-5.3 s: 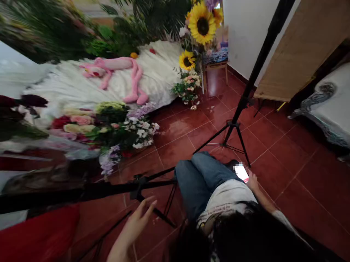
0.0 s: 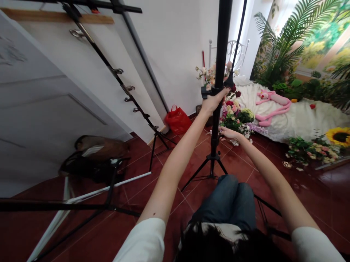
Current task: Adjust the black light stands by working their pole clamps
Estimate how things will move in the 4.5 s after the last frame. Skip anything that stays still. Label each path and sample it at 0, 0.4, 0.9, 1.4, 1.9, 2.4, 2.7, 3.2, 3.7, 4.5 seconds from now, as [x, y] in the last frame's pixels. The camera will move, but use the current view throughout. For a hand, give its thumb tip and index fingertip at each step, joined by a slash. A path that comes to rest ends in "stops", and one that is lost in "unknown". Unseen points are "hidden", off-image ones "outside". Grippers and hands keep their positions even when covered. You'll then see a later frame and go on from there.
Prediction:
black light stand with reflector lamp: [217, 102] [216, 115] [216, 121] [216, 123] [216, 123] [216, 122] [215, 121] [216, 122] [216, 123] [258, 180]
left hand: [221, 86]/[220, 94] [226, 110]/[221, 119] [225, 120]/[220, 128] [226, 120]/[219, 127] [226, 121]/[219, 127] [225, 121]/[219, 126] [224, 121]/[219, 127] [224, 121]/[219, 126] [223, 121]/[219, 125] outside
right hand: [218, 134]/[216, 132] [231, 128]/[228, 126] [224, 135]/[220, 133] [223, 136]/[220, 136] [219, 132]/[222, 137] [223, 133]/[215, 134] unknown

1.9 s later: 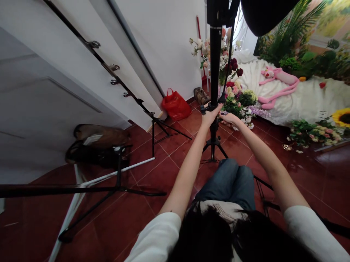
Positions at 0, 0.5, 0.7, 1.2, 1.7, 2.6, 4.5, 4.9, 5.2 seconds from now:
black light stand with reflector lamp: [214, 106] [214, 104] [213, 103] [214, 105] [214, 106] [258, 165] stops
black light stand with ZHEYU lamp: [273, 205] [273, 205] [273, 205] [273, 205] [273, 205] [273, 205] hidden hidden outside
left hand: [225, 103]/[218, 110] [224, 103]/[218, 110] [223, 103]/[218, 111] [224, 103]/[218, 110] [222, 104]/[218, 109] outside unknown
right hand: [218, 116]/[221, 122] [222, 117]/[214, 119] unknown

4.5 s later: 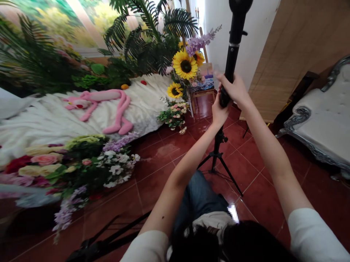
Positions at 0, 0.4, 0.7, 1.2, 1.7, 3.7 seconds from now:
black light stand with ZHEYU lamp: [225, 95] [222, 113] [221, 119] [220, 122] [220, 124] [221, 141]
right hand: [216, 75]/[217, 80] [216, 95]/[218, 98] [215, 108]/[218, 109] [229, 129]/[228, 132] [226, 137]/[226, 144] unknown

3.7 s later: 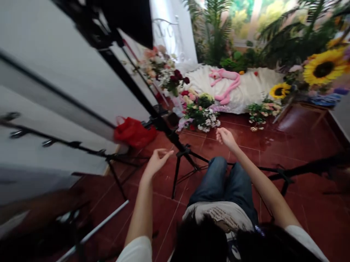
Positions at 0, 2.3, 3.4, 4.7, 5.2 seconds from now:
black light stand with reflector lamp: [157, 120] [160, 120] [158, 115] [159, 117] [148, 101]
left hand: [173, 151]/[167, 150] [166, 119]/[165, 123] [169, 128]/[166, 126] [168, 125]/[167, 124] [169, 125]/[168, 127]

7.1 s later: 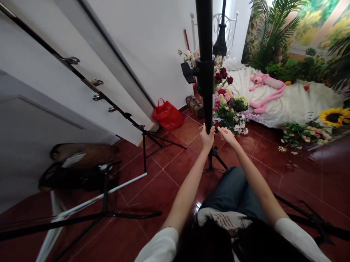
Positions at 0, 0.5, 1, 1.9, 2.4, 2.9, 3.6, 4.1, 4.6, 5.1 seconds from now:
black light stand with reflector lamp: [207, 87] [207, 89] [207, 88] [207, 88] [208, 87] [207, 87] [200, 89] [239, 167] stops
black light stand with ZHEYU lamp: [325, 229] [325, 229] [325, 229] [325, 229] [325, 229] [325, 229] [325, 229] [325, 229] outside outside

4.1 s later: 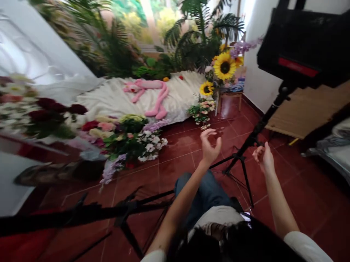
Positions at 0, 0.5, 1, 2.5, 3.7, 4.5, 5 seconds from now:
black light stand with ZHEYU lamp: [261, 127] [260, 125] [259, 125] [259, 124] [277, 93] [276, 95] [275, 96]
left hand: [218, 139]/[210, 131] [268, 129]/[261, 132] [266, 128]/[260, 131] [260, 133]/[259, 128] [265, 128]/[260, 130] stops
right hand: [262, 142]/[255, 152] [260, 142]/[264, 145] [257, 142]/[258, 147] unknown

